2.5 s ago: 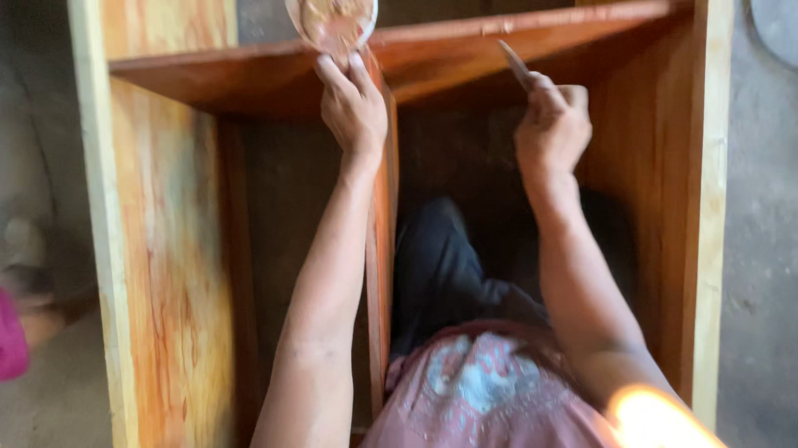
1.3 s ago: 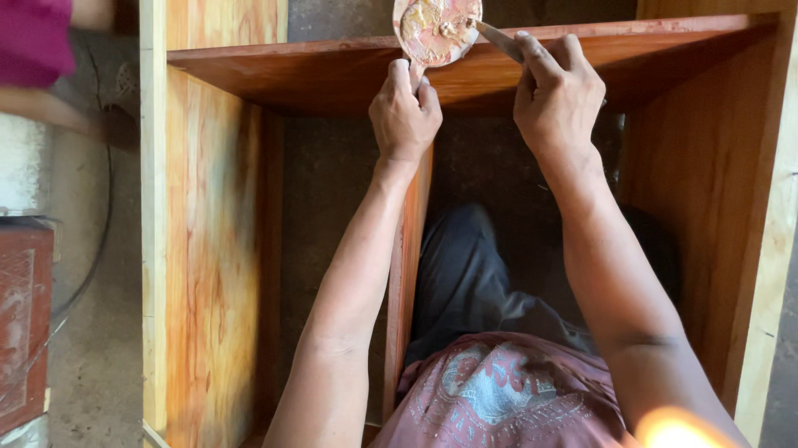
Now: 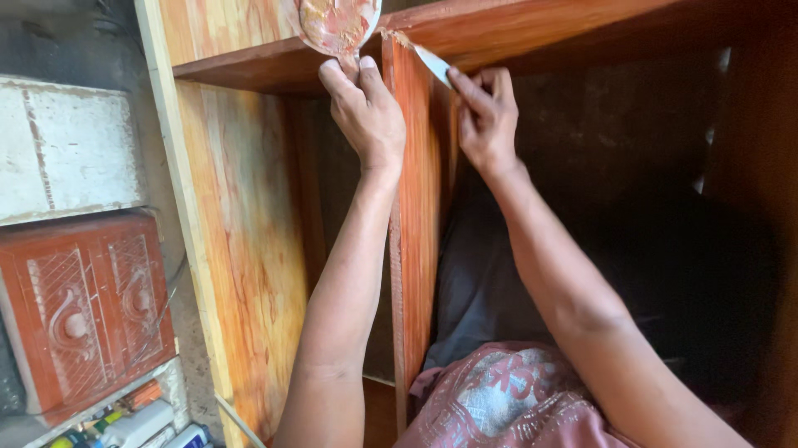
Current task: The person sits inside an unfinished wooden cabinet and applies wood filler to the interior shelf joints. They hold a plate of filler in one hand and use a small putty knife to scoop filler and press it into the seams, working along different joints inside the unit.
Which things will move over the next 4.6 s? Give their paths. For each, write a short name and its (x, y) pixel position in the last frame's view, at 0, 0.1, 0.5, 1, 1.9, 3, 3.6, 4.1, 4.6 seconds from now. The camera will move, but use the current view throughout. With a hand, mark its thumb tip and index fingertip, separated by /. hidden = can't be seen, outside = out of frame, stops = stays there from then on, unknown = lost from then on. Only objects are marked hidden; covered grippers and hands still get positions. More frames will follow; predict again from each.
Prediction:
round handled plate of wood filler: (338, 19) (338, 19) (340, 22) (342, 25) (349, 35) (343, 37) (344, 39) (336, 28) (340, 40)
small putty knife: (440, 70) (426, 70) (426, 59) (438, 65) (451, 54) (451, 51) (445, 76) (446, 81) (447, 68)
right hand: (456, 92)/(445, 70) (447, 90)/(436, 70) (455, 92)/(439, 65) (461, 82)/(446, 57) (471, 73)/(455, 55) (476, 73)/(455, 45) (466, 99)/(455, 68) (456, 107)/(445, 77) (466, 93)/(456, 66)

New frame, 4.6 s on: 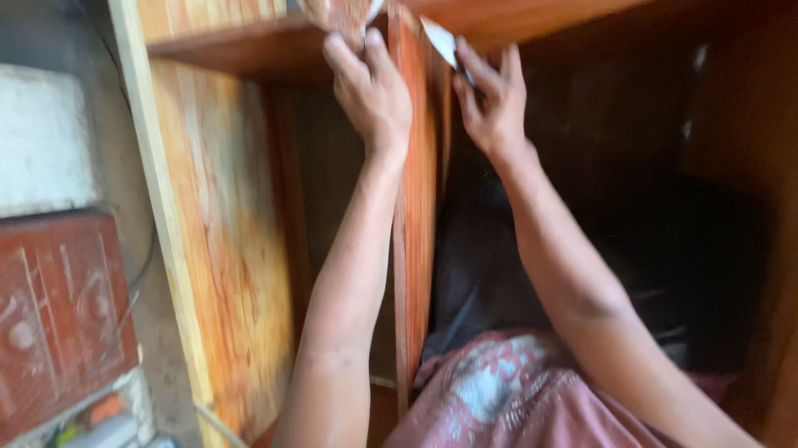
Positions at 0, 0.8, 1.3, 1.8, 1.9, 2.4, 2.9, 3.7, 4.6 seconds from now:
small putty knife: (448, 49) (457, 55) (436, 45) (449, 50) (458, 43) (438, 18) (447, 38) (440, 59) (441, 12)
right hand: (465, 77)/(458, 46) (471, 71)/(459, 45) (471, 71)/(457, 47) (471, 67)/(450, 31) (474, 66)/(456, 31) (474, 52)/(454, 12) (469, 55)/(454, 23) (450, 82)/(447, 56) (465, 37)/(447, 13)

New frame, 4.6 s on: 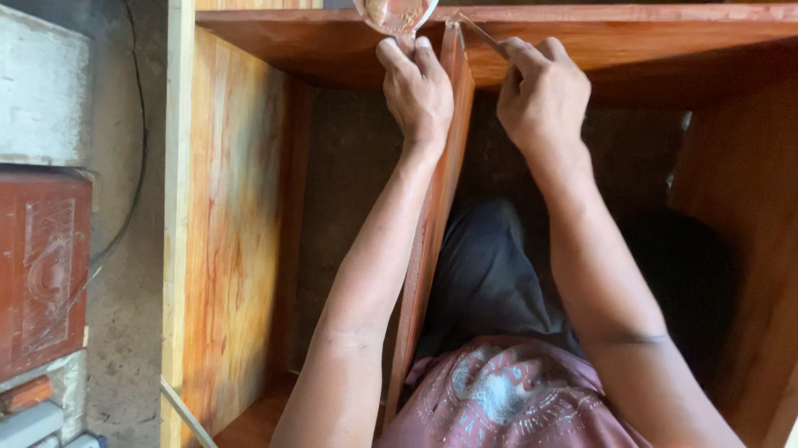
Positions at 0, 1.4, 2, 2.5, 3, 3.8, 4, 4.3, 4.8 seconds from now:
round handled plate of wood filler: (395, 10) (458, 4) (433, 15) (406, 21) (404, 17) (406, 24) (407, 26) (410, 32) (417, 29)
small putty knife: (491, 41) (483, 2) (487, 55) (490, 82) (472, 92) (478, 82) (471, 89) (478, 77) (478, 93)
left hand: (420, 37)/(409, 49) (459, 57)/(440, 30) (445, 44)/(437, 46) (427, 42)/(415, 48) (420, 49)/(406, 55) (425, 48)/(413, 53) (426, 49)/(414, 56) (428, 46)/(416, 49) (434, 47)/(422, 46)
right hand: (508, 67)/(497, 42) (515, 14)/(504, 15) (558, 25)/(538, 26) (505, 101)/(503, 80) (475, 109)/(474, 94) (487, 100)/(496, 97) (475, 83)/(491, 92) (491, 96)/(505, 95) (489, 93)/(491, 80)

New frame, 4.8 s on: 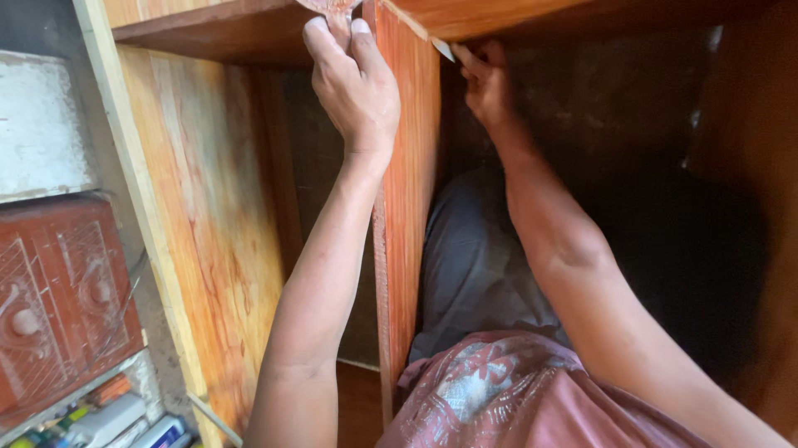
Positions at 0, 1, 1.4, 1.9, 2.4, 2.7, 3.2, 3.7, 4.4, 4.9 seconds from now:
round handled plate of wood filler: (330, 5) outside (328, 1) outside (321, 2) (324, 11) outside outside outside (309, 6)
small putty knife: (446, 51) (435, 42) (430, 65) (426, 53) (457, 62) (448, 60) (442, 61) (444, 69) (454, 80) (460, 86)
left hand: (356, 23)/(343, 24) (355, 22)/(344, 29) (353, 20)/(342, 25) (350, 21)/(338, 30) (348, 25)/(338, 33) (349, 31)/(338, 44) (334, 34)/(324, 45) (326, 35)/(316, 48) stops
right hand: (459, 48)/(459, 32) (466, 59)/(446, 29) (434, 84)/(428, 63) (442, 73)/(438, 52) (475, 74)/(463, 52) (462, 75)/(452, 50) (454, 77)/(443, 52) (455, 85)/(449, 59) (460, 87)/(454, 67) (456, 88)/(454, 84)

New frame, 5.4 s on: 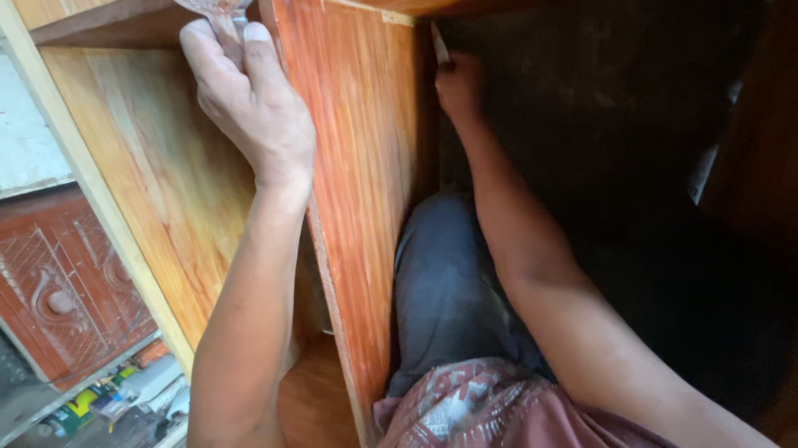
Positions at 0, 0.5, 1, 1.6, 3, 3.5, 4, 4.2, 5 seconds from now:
round handled plate of wood filler: (214, 6) (238, 27) hidden hidden (253, 12) (252, 2) (268, 12) hidden hidden
small putty knife: (441, 50) (455, 29) hidden hidden (425, 23) (401, 11) (413, 17) (405, 9) (410, 10)
left hand: (248, 27)/(242, 52) (261, 27)/(247, 27) (289, 28)/(298, 59) (296, 20)/(306, 45) (268, 11)/(255, 2) (273, 10)/(259, 15) (287, 6)/outside (284, 2)/(274, 2) (289, 2)/(276, 1)
right hand: (448, 62)/(444, 52) (465, 34)/(458, 11) (481, 30)/(470, 8) (457, 53)/(458, 39) (429, 41)/(423, 11) (429, 24)/(449, 28) (425, 11)/(454, 22) (428, 22)/(427, 15) (435, 9)/(453, 7)

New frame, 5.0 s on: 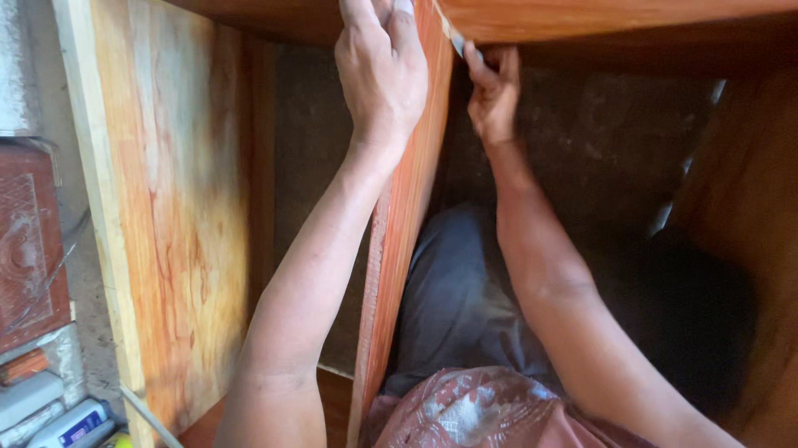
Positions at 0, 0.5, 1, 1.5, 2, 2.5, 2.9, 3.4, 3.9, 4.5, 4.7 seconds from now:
small putty knife: (459, 45) (467, 61) (448, 52) (456, 45) (467, 43) (461, 41) (469, 95) (463, 25) outside outside outside
left hand: (396, 2)/outside outside outside/(375, 0) (384, 4)/(369, 12) outside/(369, 4) outside outside outside outside outside/(487, 1) outside
right hand: (480, 50)/(495, 52) (476, 65)/(489, 36) (463, 76)/(457, 38) (476, 81)/(470, 40) (488, 69)/(488, 42) (487, 48)/(499, 58) (462, 102)/(484, 80) (452, 59)/(458, 22) (720, 45)/outside (662, 20)/outside (657, 33)/outside

